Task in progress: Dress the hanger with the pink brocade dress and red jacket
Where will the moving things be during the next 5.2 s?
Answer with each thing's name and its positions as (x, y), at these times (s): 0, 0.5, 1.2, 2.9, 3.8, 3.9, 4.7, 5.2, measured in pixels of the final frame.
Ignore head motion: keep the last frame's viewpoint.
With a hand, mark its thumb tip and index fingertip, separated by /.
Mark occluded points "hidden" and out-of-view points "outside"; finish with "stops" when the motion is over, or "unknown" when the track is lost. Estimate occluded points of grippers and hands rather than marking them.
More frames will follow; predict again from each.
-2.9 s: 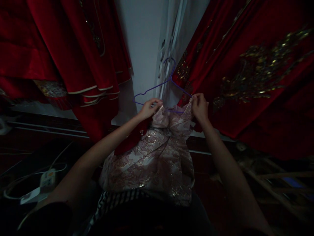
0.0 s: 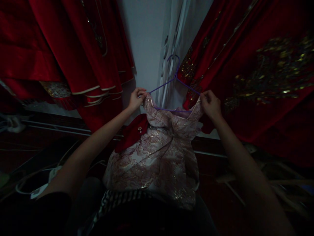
pink brocade dress: (160, 153) (163, 153) (165, 153) (160, 160) stops
red jacket: (133, 132) (143, 126) (134, 120) (155, 105) (164, 107) (164, 106) (168, 108) (171, 113)
purple hanger: (174, 90) (172, 89) (172, 90) (169, 89) (172, 81) stops
left hand: (146, 93)/(144, 91) (146, 132)/(142, 118) (135, 103)/(134, 105) (150, 93)/(147, 94) (156, 98)/(154, 98) (157, 98)/(154, 98) (154, 100)/(152, 99) (162, 115)/(163, 110)
right hand: (202, 94)/(200, 96) (198, 96)/(196, 99) (200, 94)/(198, 101) (173, 99)/(176, 97) (194, 104)/(199, 100) (193, 101)/(197, 100) (166, 103)/(167, 105) (163, 111)/(167, 111)

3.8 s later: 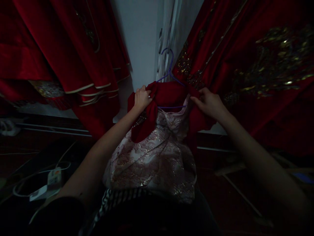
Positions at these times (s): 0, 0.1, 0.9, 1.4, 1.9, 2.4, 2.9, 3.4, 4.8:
red jacket: (159, 102) (159, 101) (161, 103) (163, 108) (162, 108) (161, 109) (162, 108) (163, 108) (161, 110)
left hand: (153, 94)/(150, 94) (154, 95)/(151, 95) (151, 97)/(149, 96) (159, 112)/(161, 107) (159, 110)/(159, 108) (162, 112)/(161, 112) (162, 113)/(161, 113) (165, 114)/(167, 112) (146, 117)/(145, 114)
right hand: (191, 99)/(196, 95) (189, 96)/(194, 95) (163, 99)/(164, 101) (160, 107)/(164, 107) (162, 113)/(166, 107) (164, 109)/(166, 109) (164, 111)/(166, 109) (165, 109)/(168, 103) (152, 119)/(154, 113)

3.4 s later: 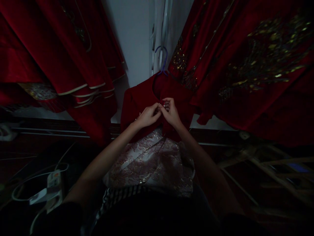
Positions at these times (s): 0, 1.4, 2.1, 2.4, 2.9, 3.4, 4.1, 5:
left hand: (161, 112)/(163, 110) (143, 116)/(142, 113) (144, 115)/(143, 113) (144, 115)/(143, 112) (143, 115)/(143, 113) (146, 129)/(145, 124) (144, 129)/(143, 127) (149, 132)/(147, 130)
right hand: (161, 107)/(164, 101) (149, 118)/(150, 112) (147, 114)/(147, 109) (146, 114)/(147, 109) (147, 113)/(146, 110) (157, 122)/(154, 121) (161, 129)/(161, 128) (153, 130)/(152, 128)

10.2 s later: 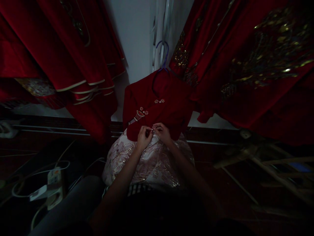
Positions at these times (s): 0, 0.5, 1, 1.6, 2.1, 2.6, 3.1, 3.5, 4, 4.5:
left hand: (151, 131)/(151, 130) (152, 131)/(151, 130) (151, 132)/(151, 130) (151, 133)/(151, 130) (152, 131)/(150, 129) (152, 131)/(151, 128) (152, 131)/(151, 129) (153, 130)/(153, 132) (146, 111)/(146, 111) (156, 109)/(157, 106)

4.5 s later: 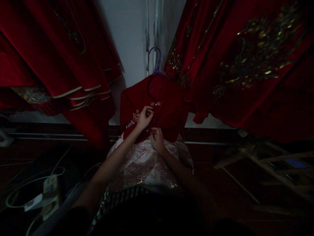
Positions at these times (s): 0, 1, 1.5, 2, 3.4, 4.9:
pink brocade dress: (149, 163) (149, 163) (149, 163) (150, 148) (152, 148) (150, 154)
red jacket: (155, 109) (150, 109) (152, 92) (127, 125) (112, 132) (112, 132)
left hand: (152, 112)/(152, 109) (148, 98)/(149, 89) (123, 92)/(122, 87) (134, 117)/(132, 123) (127, 91)/(128, 92) (153, 113)/(154, 113)
right hand: (152, 134)/(151, 129) (147, 98)/(150, 93) (177, 91)/(179, 98) (184, 89)/(186, 96) (191, 88)/(190, 90) (202, 97)/(202, 99)

